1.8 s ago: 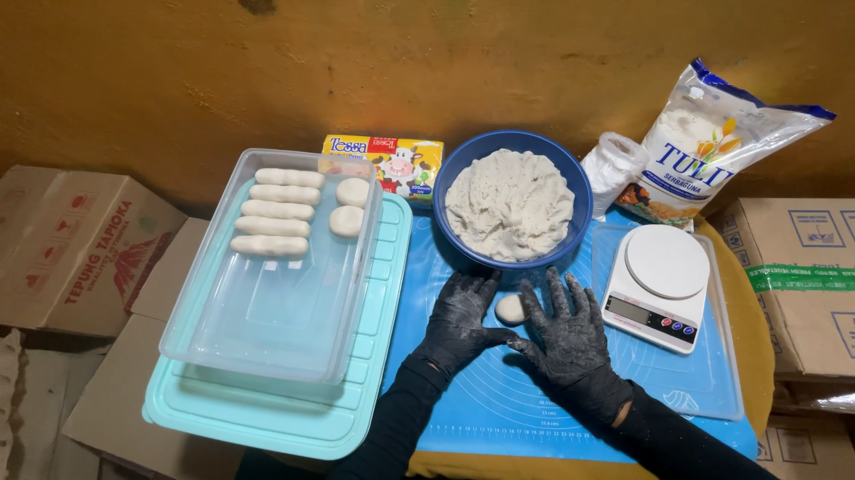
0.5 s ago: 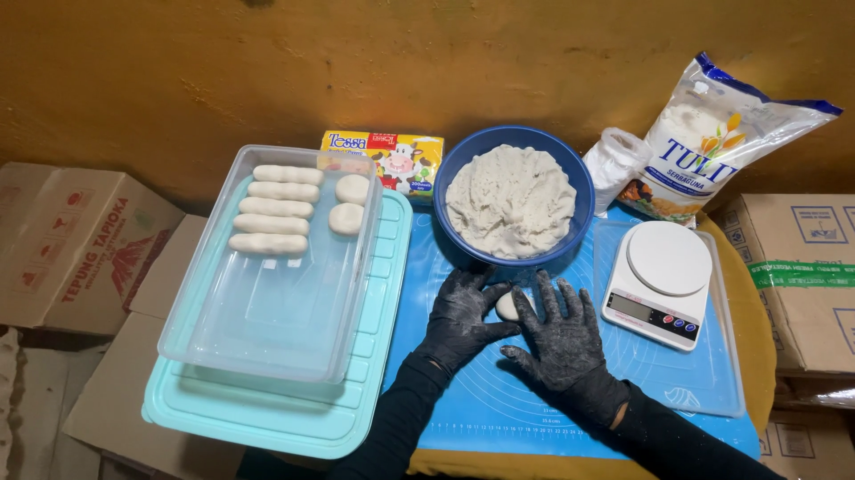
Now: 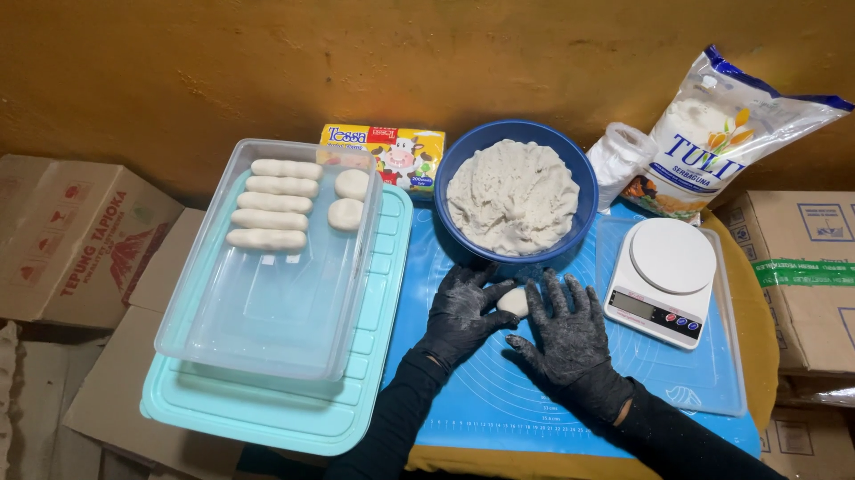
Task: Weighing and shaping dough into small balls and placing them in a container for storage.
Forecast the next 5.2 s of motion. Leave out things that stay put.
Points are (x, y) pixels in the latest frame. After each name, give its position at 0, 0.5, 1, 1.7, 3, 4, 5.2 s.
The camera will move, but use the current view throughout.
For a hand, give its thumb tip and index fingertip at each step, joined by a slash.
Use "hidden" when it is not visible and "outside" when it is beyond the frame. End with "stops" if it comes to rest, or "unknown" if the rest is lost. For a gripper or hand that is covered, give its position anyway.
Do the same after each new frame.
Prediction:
left hand: (517, 321)/(514, 280) (516, 337)/(499, 284) (520, 323)/(499, 274) (508, 291)/(510, 285) (512, 305)/(509, 280) (504, 290)/(502, 288) (515, 311)/(511, 277)
right hand: (506, 341)/(531, 281) (506, 341)/(537, 281) (517, 324)/(538, 279) (499, 318)/(503, 283) (515, 321)/(515, 278) (537, 316)/(517, 268) (531, 308)/(518, 277)

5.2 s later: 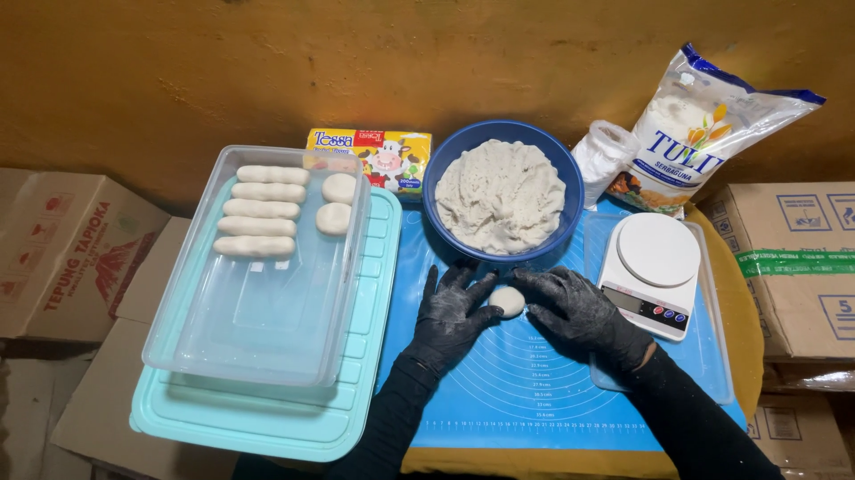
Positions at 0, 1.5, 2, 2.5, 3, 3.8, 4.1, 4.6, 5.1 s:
small round white dough ball: (506, 303) (501, 303) (503, 305) (510, 303) (497, 297) (513, 316) stops
left hand: (505, 309)/(501, 275) (518, 326)/(508, 284) (522, 329)/(508, 284) (526, 322)/(513, 284) (496, 293)/(503, 286) (505, 324)/(485, 284) (520, 343)/(497, 282) (542, 335)/(527, 292) (530, 328)/(517, 285)
right hand: (522, 305)/(508, 275) (541, 317)/(504, 297) (538, 318)/(513, 294) (551, 289)/(540, 270) (545, 293)/(534, 278) (508, 345)/(510, 298) (519, 346)/(514, 280) (548, 320)/(534, 308) (520, 328)/(515, 287)

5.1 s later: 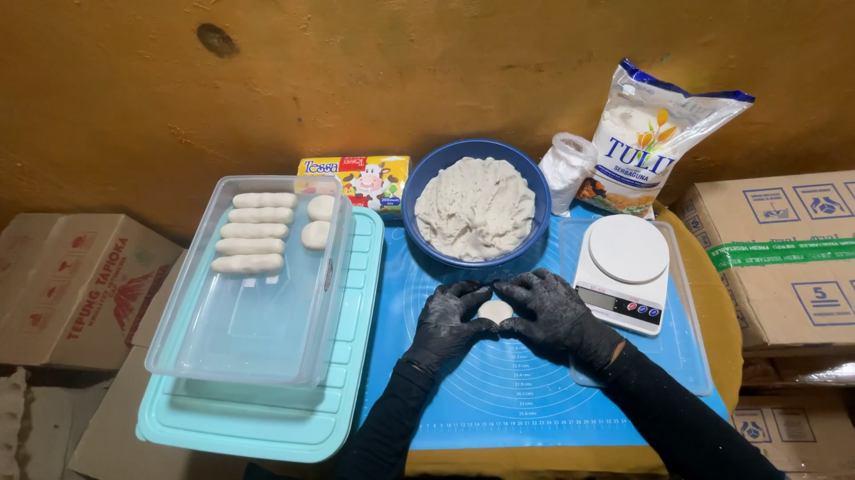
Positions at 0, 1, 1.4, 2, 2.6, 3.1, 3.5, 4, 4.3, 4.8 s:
small round white dough ball: (494, 313) (494, 315) (495, 315) (501, 316) (488, 330) (407, 373) (285, 314) (258, 297) (257, 295) (253, 302)
left hand: (503, 325)/(492, 287) (497, 323)/(489, 294) (502, 353)/(493, 293) (515, 344)/(516, 296) (500, 352)/(497, 300) (418, 396)/(416, 332) (298, 333)/(295, 283) (265, 310)/(269, 271) (266, 304)/(269, 273) (261, 314)/(268, 282)
right hand: (496, 328)/(491, 290) (486, 330)/(479, 301) (494, 329)/(483, 300) (600, 266)/(599, 233) (627, 310)/(652, 228) (628, 307)/(650, 228) (668, 231)/(682, 201) (651, 234)/(635, 218) (647, 235)/(631, 219) (640, 240)/(621, 224)

